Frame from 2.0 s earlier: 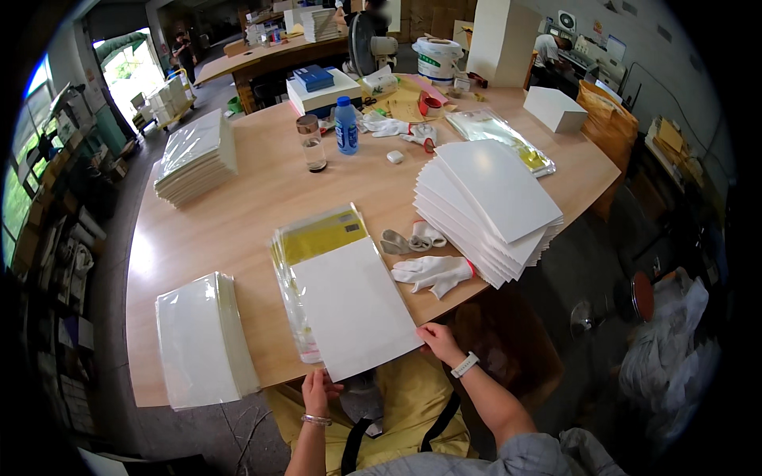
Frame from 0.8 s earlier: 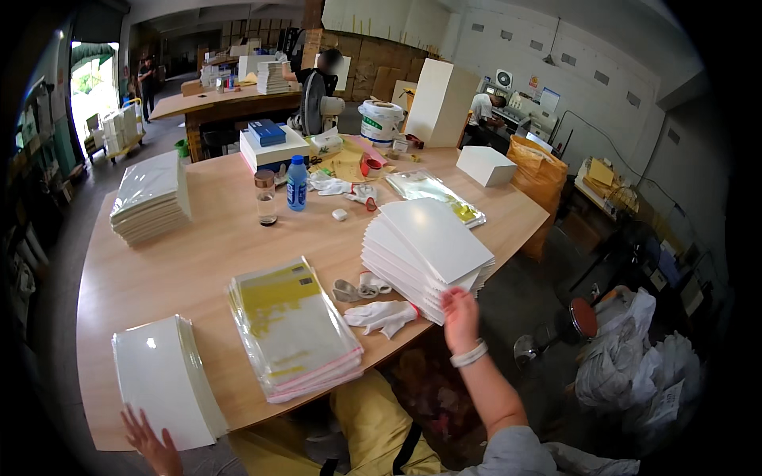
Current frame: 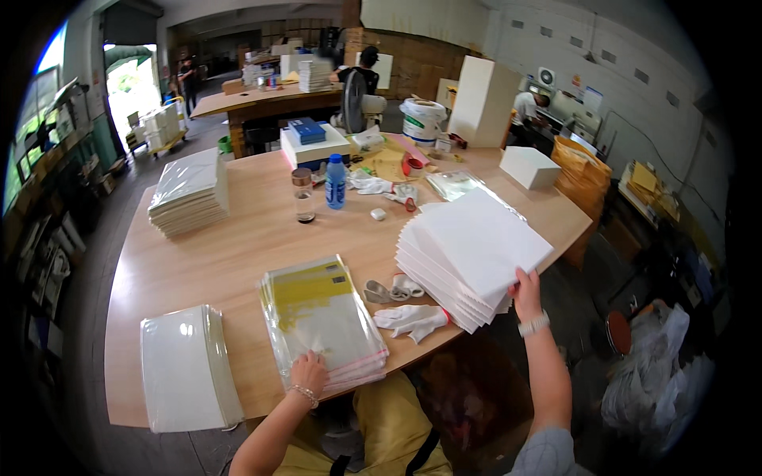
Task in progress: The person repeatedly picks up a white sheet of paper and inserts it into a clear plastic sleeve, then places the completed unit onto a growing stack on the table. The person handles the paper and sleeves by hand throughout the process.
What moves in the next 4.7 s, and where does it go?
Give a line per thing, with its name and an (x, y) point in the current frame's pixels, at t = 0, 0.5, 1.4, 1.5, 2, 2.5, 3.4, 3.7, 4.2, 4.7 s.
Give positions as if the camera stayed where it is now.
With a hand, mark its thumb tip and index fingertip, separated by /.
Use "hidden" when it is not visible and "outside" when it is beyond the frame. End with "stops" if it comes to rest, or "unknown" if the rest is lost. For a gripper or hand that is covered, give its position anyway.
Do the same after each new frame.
white paper sheet: (486, 240) (400, 421) (393, 387) (390, 389) (349, 355) (363, 373) (336, 347) (340, 346) (335, 346) (330, 349)
clear plastic sleeve: (321, 321) (320, 321) (315, 324) (317, 323) (335, 340) (355, 365) (335, 347) (340, 346) (335, 346) (330, 349)
left hand: (324, 375)/(318, 359) (319, 360)/(315, 356) (336, 372)/(316, 356) (352, 371)/(344, 357) (359, 401)/(357, 394) (364, 411)/(368, 409) (319, 418)/(336, 414) (316, 419)/(312, 415) (314, 405)/(309, 410) (314, 402)/(304, 393)
right hand: (519, 268)/(516, 264) (470, 416)/(459, 408) (444, 421)/(442, 415) (444, 424)/(443, 418) (391, 396)/(388, 395) (402, 418)/(400, 413) (408, 375)/(416, 375) (462, 398)/(463, 388) (395, 372)/(400, 372) (396, 372)/(396, 374)

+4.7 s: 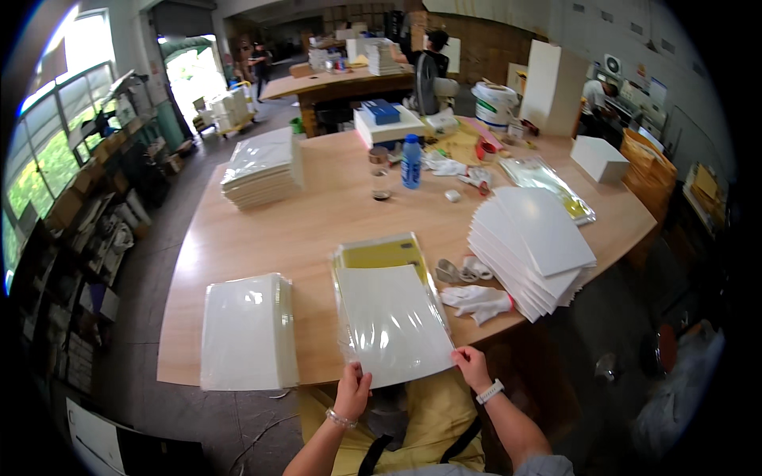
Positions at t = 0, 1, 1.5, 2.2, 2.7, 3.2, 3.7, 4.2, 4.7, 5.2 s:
white paper sheet: (394, 324) (242, 333) stops
white paper sheet: (547, 230) (547, 230) (547, 230) (548, 222) (453, 379) (457, 364) (450, 362) (443, 366) (407, 325) (399, 319)
clear plastic sleeve: (394, 324) (242, 333) stops
clear plastic sleeve: hidden (386, 297) (386, 297) (388, 295) (387, 294) (383, 290) (387, 293) (390, 297) (406, 323) (399, 321)
left hand: (370, 375)/(362, 364) (204, 378)/(199, 364) (379, 353)/(362, 338) (366, 321)/(364, 319) (385, 326)/(383, 322) (378, 332)/(379, 328) (384, 331)/(358, 316) (404, 344)/(406, 343) (421, 384)/(426, 381) (382, 389)/(397, 389)
right hand: (453, 354)/(453, 356) (273, 377)/(288, 382) (556, 287)/(556, 281) (574, 247)/(571, 248) (510, 391)/(502, 385) (498, 399)/(495, 393) (488, 402)/(488, 400) (485, 407)/(485, 405) (437, 375)/(429, 370) (397, 391)/(397, 387)

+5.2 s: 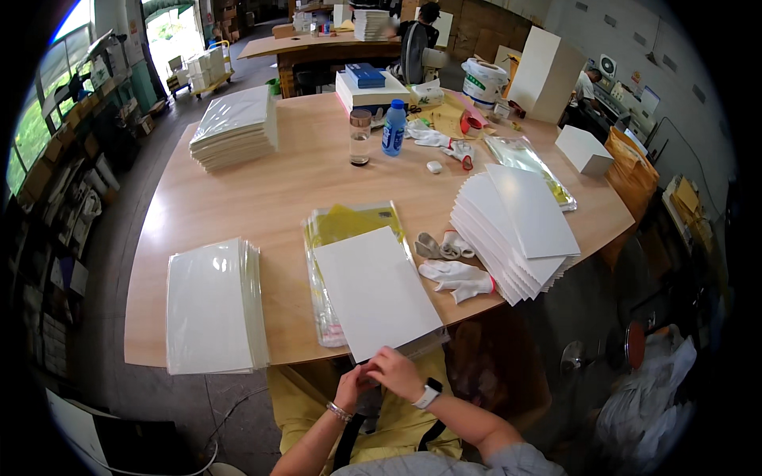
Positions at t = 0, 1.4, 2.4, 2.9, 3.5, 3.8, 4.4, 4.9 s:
white paper sheet: (376, 293) (368, 297) (210, 305) stops
white paper sheet: (532, 211) (532, 211) (532, 211) (534, 211) (529, 255) (540, 268) (436, 351) (445, 348)
clear plastic sleeve: (376, 295) (368, 297) (210, 305) stops
left hand: (357, 367)/(372, 367) (337, 351)/(333, 347) (202, 355)/(190, 341) (358, 302)/(356, 285) (360, 326)/(362, 318) (358, 321)/(360, 314) (340, 312)/(332, 307) (348, 331)/(342, 315)
right hand: (374, 371)/(374, 366) (426, 328)/(427, 334) (356, 327)/(347, 320) (529, 256)/(533, 246) (557, 313)/(547, 313) (565, 307)/(564, 296) (488, 376)/(483, 365) (489, 379)/(486, 369)

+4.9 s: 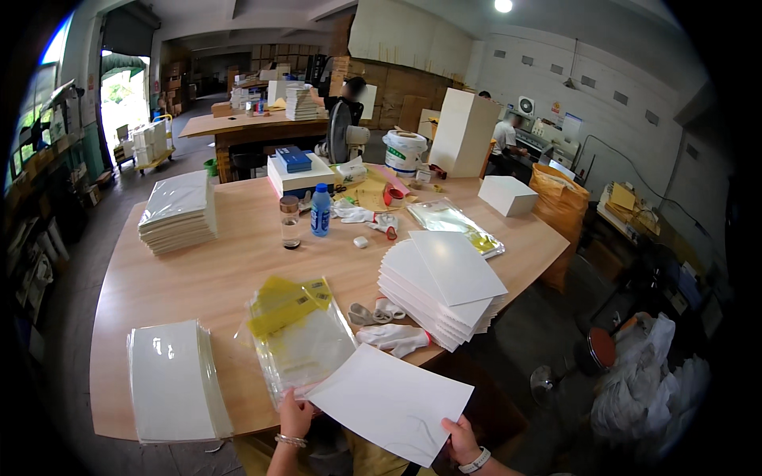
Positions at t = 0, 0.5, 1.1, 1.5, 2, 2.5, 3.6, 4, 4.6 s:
white paper sheet: (393, 401) (374, 414) (324, 366) (325, 365) (323, 369) (323, 368) (167, 388) stops
clear plastic sleeve: (307, 349) (323, 361) (325, 365) (325, 368) (323, 369) (323, 368) (167, 388) stops
left hand: (301, 401)/(292, 387) (354, 417)/(361, 412) (335, 426)/(339, 422) (315, 436)/(323, 437) (304, 438)/(302, 434) (299, 424)/(297, 429) (133, 429)/(116, 411) (306, 408)/(300, 393) (314, 363)/(307, 343)
right hand: (443, 419)/(439, 411) (422, 451)/(419, 451) (363, 414)/(356, 417) (320, 441)/(321, 437) (434, 417)/(434, 408) (380, 391)/(384, 391) (251, 392)/(251, 377) (377, 366)/(376, 360) (443, 307)/(444, 290)

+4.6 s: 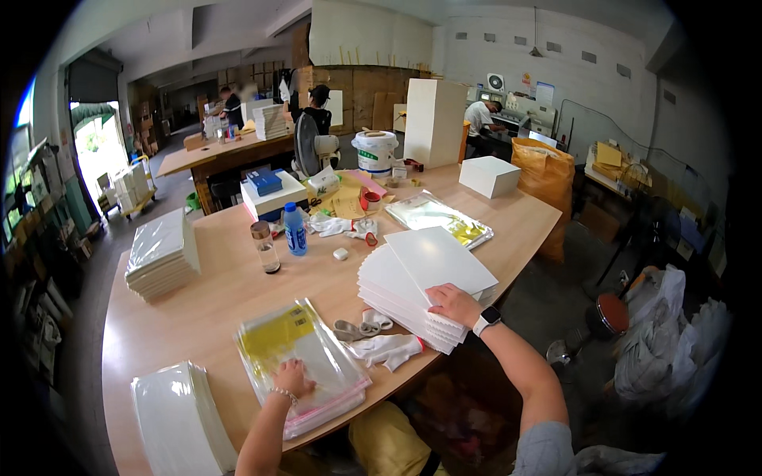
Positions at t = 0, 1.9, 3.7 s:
white paper sheet: (441, 262) (375, 425) (320, 387)
clear plastic sleeve: (301, 363) (296, 355) (325, 386)
left hand: (312, 384)/(303, 365) (285, 408)/(281, 406) (322, 453)/(334, 447)
right hand: (432, 310)/(430, 292) (443, 430)/(437, 424) (350, 450)/(352, 447)

